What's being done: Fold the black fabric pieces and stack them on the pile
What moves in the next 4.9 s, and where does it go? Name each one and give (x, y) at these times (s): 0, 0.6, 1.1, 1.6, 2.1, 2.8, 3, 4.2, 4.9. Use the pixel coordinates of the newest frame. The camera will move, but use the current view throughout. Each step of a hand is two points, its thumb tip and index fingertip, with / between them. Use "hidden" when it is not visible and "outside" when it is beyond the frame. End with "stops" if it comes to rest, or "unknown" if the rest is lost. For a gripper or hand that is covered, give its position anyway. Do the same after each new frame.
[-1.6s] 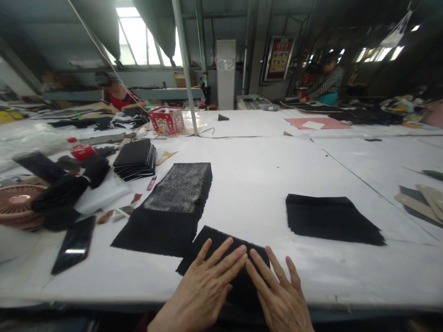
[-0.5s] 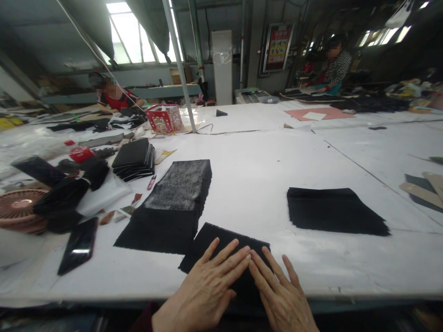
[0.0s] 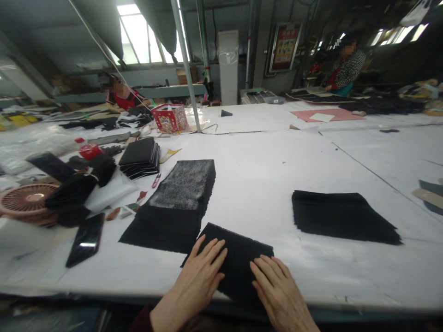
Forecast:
black fabric piece: (234, 262) (255, 262) (252, 257) (251, 252) (249, 252) (248, 252) (248, 252) (249, 254) (254, 259)
left hand: (225, 273)/(231, 251) (237, 236)/(241, 232) (237, 227)/(243, 225) (237, 225)/(241, 213) (237, 223)/(241, 214) (236, 224)/(240, 214) (237, 224)/(239, 214) (233, 222)/(243, 214) (236, 227)/(250, 218)
right hand: (259, 280)/(249, 265) (276, 250)/(271, 248) (250, 221)/(249, 220) (247, 223)/(240, 217) (245, 225)/(239, 218) (244, 225)/(239, 220) (244, 225)/(239, 219) (250, 222)/(244, 219) (258, 230)/(251, 223)

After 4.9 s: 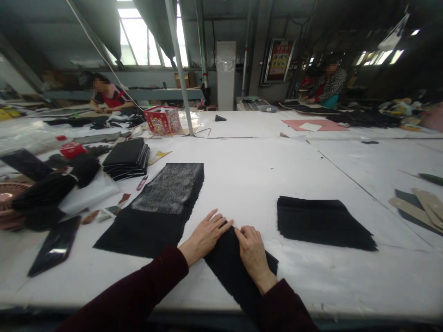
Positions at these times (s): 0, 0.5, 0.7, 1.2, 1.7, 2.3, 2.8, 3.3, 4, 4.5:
black fabric piece: (234, 266) (237, 271) (239, 270) (241, 274) (245, 278) (250, 277) (258, 272) (257, 267) (275, 265) (340, 245)
left hand: (219, 232)/(233, 223) (225, 235)/(239, 227) (226, 236)/(239, 229) (230, 242)/(245, 235) (237, 246)/(252, 241) (245, 253)/(260, 246) (250, 259)/(268, 253) (249, 262)/(274, 257) (249, 241)/(247, 246) (304, 248)/(311, 252)
right hand: (240, 236)/(234, 228) (246, 241)/(240, 235) (248, 243)/(243, 238) (256, 252)/(250, 245) (265, 258)/(257, 251) (272, 265)/(264, 257) (278, 272)/(271, 261) (301, 284)/(289, 275) (276, 267)/(274, 245) (322, 274)/(311, 252)

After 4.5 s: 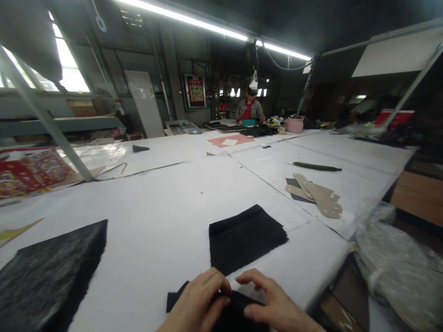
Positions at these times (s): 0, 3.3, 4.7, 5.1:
black fabric piece: (225, 312) (246, 235) stops
left hand: (223, 300)/(230, 302) outside (127, 324)/(145, 294) (127, 322)/(143, 295)
right hand: (249, 317)/(238, 289) outside (153, 314)/(144, 300) (151, 315)/(143, 303)

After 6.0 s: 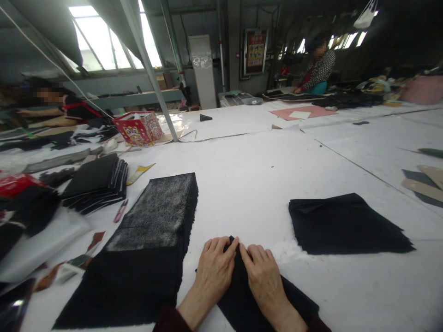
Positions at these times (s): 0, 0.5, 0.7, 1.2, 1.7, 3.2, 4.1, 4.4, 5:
black fabric piece: (251, 299) (251, 299) (251, 298) (252, 299) (257, 305) (261, 314) (262, 315) (262, 314) (259, 311)
left hand: (231, 253)/(240, 239) (229, 258)/(239, 247) (229, 258)/(237, 250) (231, 255)/(240, 242) (232, 258)/(243, 245) (253, 285)/(276, 275) (268, 297)/(304, 293) stops
right hand: (249, 258)/(240, 246) (249, 258)/(240, 245) (250, 258)/(240, 246) (249, 258)/(240, 245) (255, 261)/(245, 250) (302, 306)/(287, 288) (320, 323)/(304, 298) (328, 327)/(310, 304) outside/(342, 331)

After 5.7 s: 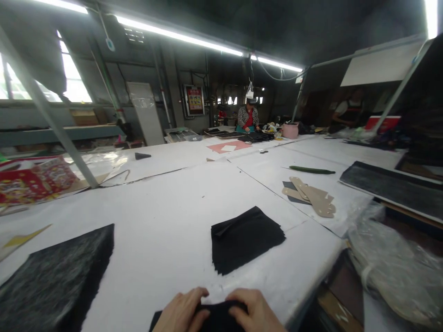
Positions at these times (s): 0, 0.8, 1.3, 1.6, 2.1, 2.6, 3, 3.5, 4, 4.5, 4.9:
black fabric piece: (215, 319) (245, 237) (254, 243) (243, 243) (244, 242) (225, 248) stops
left hand: (201, 311)/(208, 300) (231, 226)/(234, 228) (236, 227)/(236, 231) (228, 229)/(227, 229) unknown
right hand: (237, 309)/(227, 303) (255, 221)/(247, 214) (263, 213)/(260, 214) (245, 217)/(243, 207) (241, 229)/(244, 211) unknown

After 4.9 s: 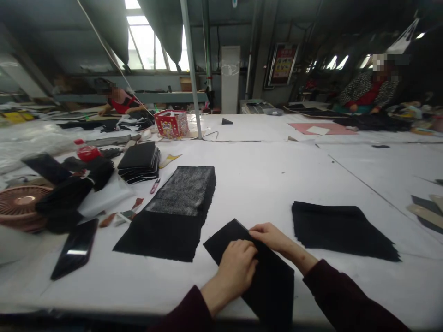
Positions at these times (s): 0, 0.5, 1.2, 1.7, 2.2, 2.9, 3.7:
black fabric piece: (255, 270) (246, 270) (246, 264) (246, 263) (246, 265) (250, 270) (254, 277)
left hand: (255, 262)/(259, 256) (233, 234)/(239, 230) (230, 232)/(239, 223) (231, 231)/(238, 222) (230, 231)/(240, 222) (231, 239)/(246, 230) (241, 247)/(254, 238)
right hand: (249, 233)/(251, 239) (247, 233)/(241, 228) (246, 236)/(239, 227) (246, 236)/(238, 228) (246, 236)/(239, 228) (257, 247)/(249, 238) (268, 259)/(261, 250)

